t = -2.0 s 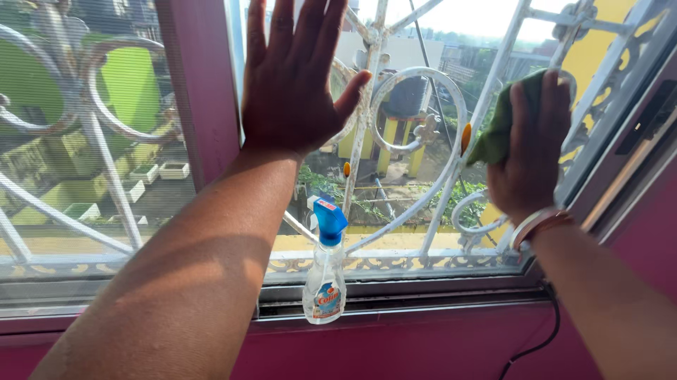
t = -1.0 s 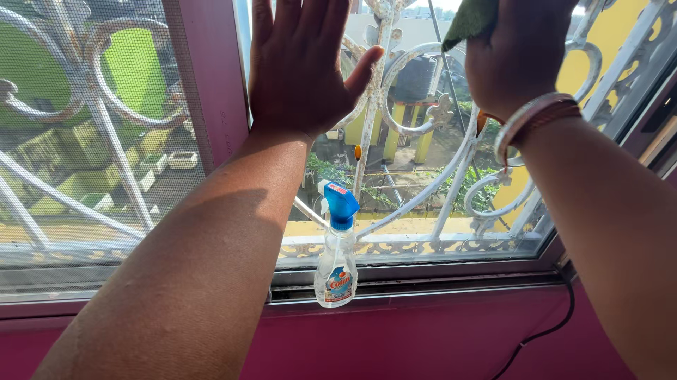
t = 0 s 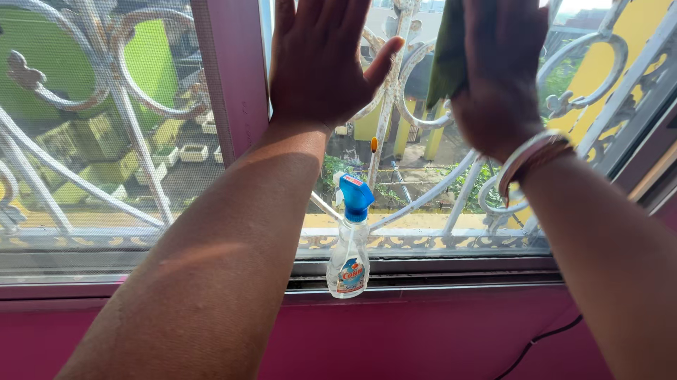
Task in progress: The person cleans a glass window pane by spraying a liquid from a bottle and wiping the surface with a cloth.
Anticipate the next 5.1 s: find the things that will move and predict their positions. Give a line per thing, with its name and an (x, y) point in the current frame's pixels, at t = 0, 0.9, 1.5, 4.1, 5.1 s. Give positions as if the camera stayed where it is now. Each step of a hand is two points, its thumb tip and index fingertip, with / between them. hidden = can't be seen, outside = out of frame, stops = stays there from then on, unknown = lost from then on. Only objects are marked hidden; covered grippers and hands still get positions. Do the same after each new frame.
green cloth: (453, 51) (430, 71) (417, 82) hidden (396, 127)
left hand: (392, 42)/outside (381, 39)/outside (286, 80)/outside (261, 81)/outside (361, 256)/(316, 208)

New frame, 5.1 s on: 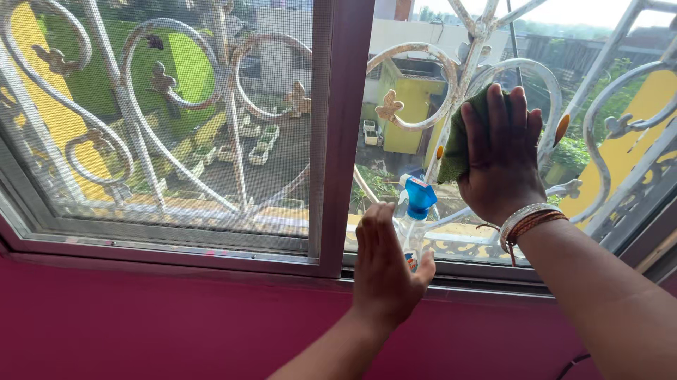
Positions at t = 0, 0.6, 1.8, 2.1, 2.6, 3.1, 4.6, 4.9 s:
clear spray bottle with blue nozzle: (411, 227) (401, 237) (337, 232) (328, 231) (338, 261) (342, 279) (337, 279) (336, 280)
green cloth: (465, 135) (463, 137) (407, 193) (395, 120) (392, 119) (383, 205) (376, 188) (365, 239)
left hand: (427, 248)/(394, 201) (417, 221)/(395, 213) (358, 201)/(352, 200) (348, 198)/(344, 199) (361, 230)/(351, 230) (363, 248)/(356, 249) (356, 248)/(350, 248) (355, 247)/(347, 249)
right hand: (465, 165)/(468, 106) (461, 166)/(464, 107) (410, 206)/(395, 164) (396, 149)/(394, 93) (394, 147)/(386, 95) (390, 213)/(380, 206) (380, 205)/(373, 198) (371, 248)/(363, 244)

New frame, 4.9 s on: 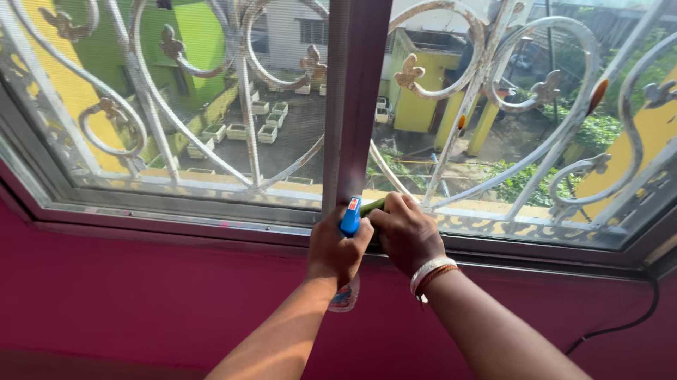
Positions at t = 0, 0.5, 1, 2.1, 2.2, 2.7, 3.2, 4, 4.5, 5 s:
clear spray bottle with blue nozzle: (346, 253) (352, 254) (358, 255) (390, 214) (388, 216) (386, 214) stops
green cloth: (376, 213) (387, 202) (437, 151) (425, 226) (426, 228) (427, 229) (424, 228) (422, 224) (439, 200) (494, 137)
left hand: (366, 220)/(358, 224) (371, 223)/(363, 226) (379, 224)/(373, 230) (411, 189)/(401, 192) (410, 187)/(400, 191) (406, 188)/(397, 186) stops
right hand: (381, 222)/(374, 219) (395, 212)/(385, 203) (444, 174)/(432, 162) (433, 235)/(426, 226) (433, 239)/(426, 229) (425, 243)/(424, 229) (422, 239)/(420, 224) (436, 229)/(423, 220) (453, 209)/(437, 199) (504, 158)/(495, 141)

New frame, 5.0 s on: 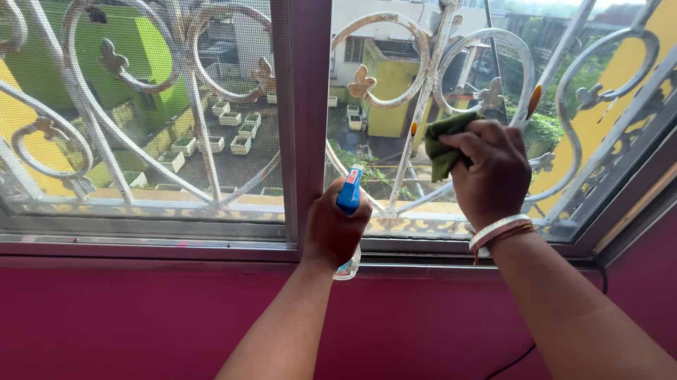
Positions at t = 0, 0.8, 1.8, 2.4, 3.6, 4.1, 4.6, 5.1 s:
clear spray bottle with blue nozzle: (347, 223) (347, 223) (349, 221) (353, 228) (361, 216) stops
green cloth: (446, 142) (459, 149) (435, 232) (480, 156) (487, 123) (492, 158) (472, 234) (533, 148)
left hand: (365, 197)/(359, 192) (365, 198)/(358, 194) (366, 199)/(360, 191) (382, 203)/(374, 199) (381, 188)/(379, 193) stops
right hand: (458, 162)/(447, 146) (469, 167)/(458, 150) (442, 239)/(432, 231) (488, 167)/(482, 150) (488, 153)/(481, 129) (496, 176)/(484, 164) (481, 241)/(469, 231) (536, 165)/(531, 152)

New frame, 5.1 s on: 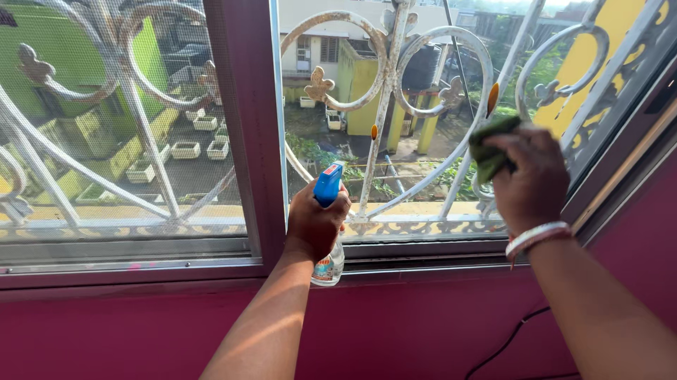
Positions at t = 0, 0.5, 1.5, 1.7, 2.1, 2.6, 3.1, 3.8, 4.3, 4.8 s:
clear spray bottle with blue nozzle: (327, 224) (328, 225) (327, 222) (329, 221) (330, 223) (407, 245) (408, 220) stops
green cloth: (492, 145) (492, 183) (521, 122) (501, 178) (479, 235) (478, 234) (479, 236) (499, 198) (548, 117) (502, 230)
left hand: (346, 194)/(345, 198) (347, 195)/(347, 199) (347, 194)/(348, 197) (348, 192)/(348, 196) (348, 191)/(347, 195) (444, 221)/(429, 227) (436, 193)/(429, 196) (430, 191)/(426, 196) stops
right hand: (497, 162)/(490, 149) (497, 198)/(482, 186) (529, 147)/(521, 129) (506, 190)/(501, 176) (485, 247)/(477, 228) (481, 246)/(474, 230) (483, 247)/(476, 231) (508, 207)/(499, 193) (549, 142)/(545, 124) (511, 235)/(504, 222)

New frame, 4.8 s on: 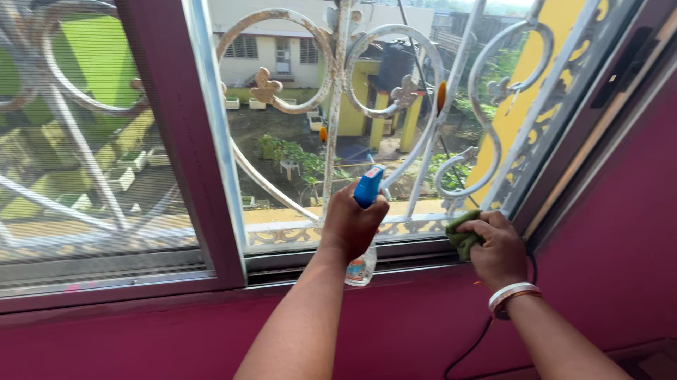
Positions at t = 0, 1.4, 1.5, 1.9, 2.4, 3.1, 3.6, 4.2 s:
green cloth: (463, 232) (484, 200) (478, 226) (528, 133) (493, 234) (538, 169) (570, 134) (518, 218)
right hand: (473, 237)/(466, 225) (491, 206)/(488, 192) (483, 228)/(479, 217) (534, 156)/(528, 139) (502, 239)/(493, 224) (543, 185)/(539, 172) (576, 154)/(576, 145) (521, 230)/(520, 212)

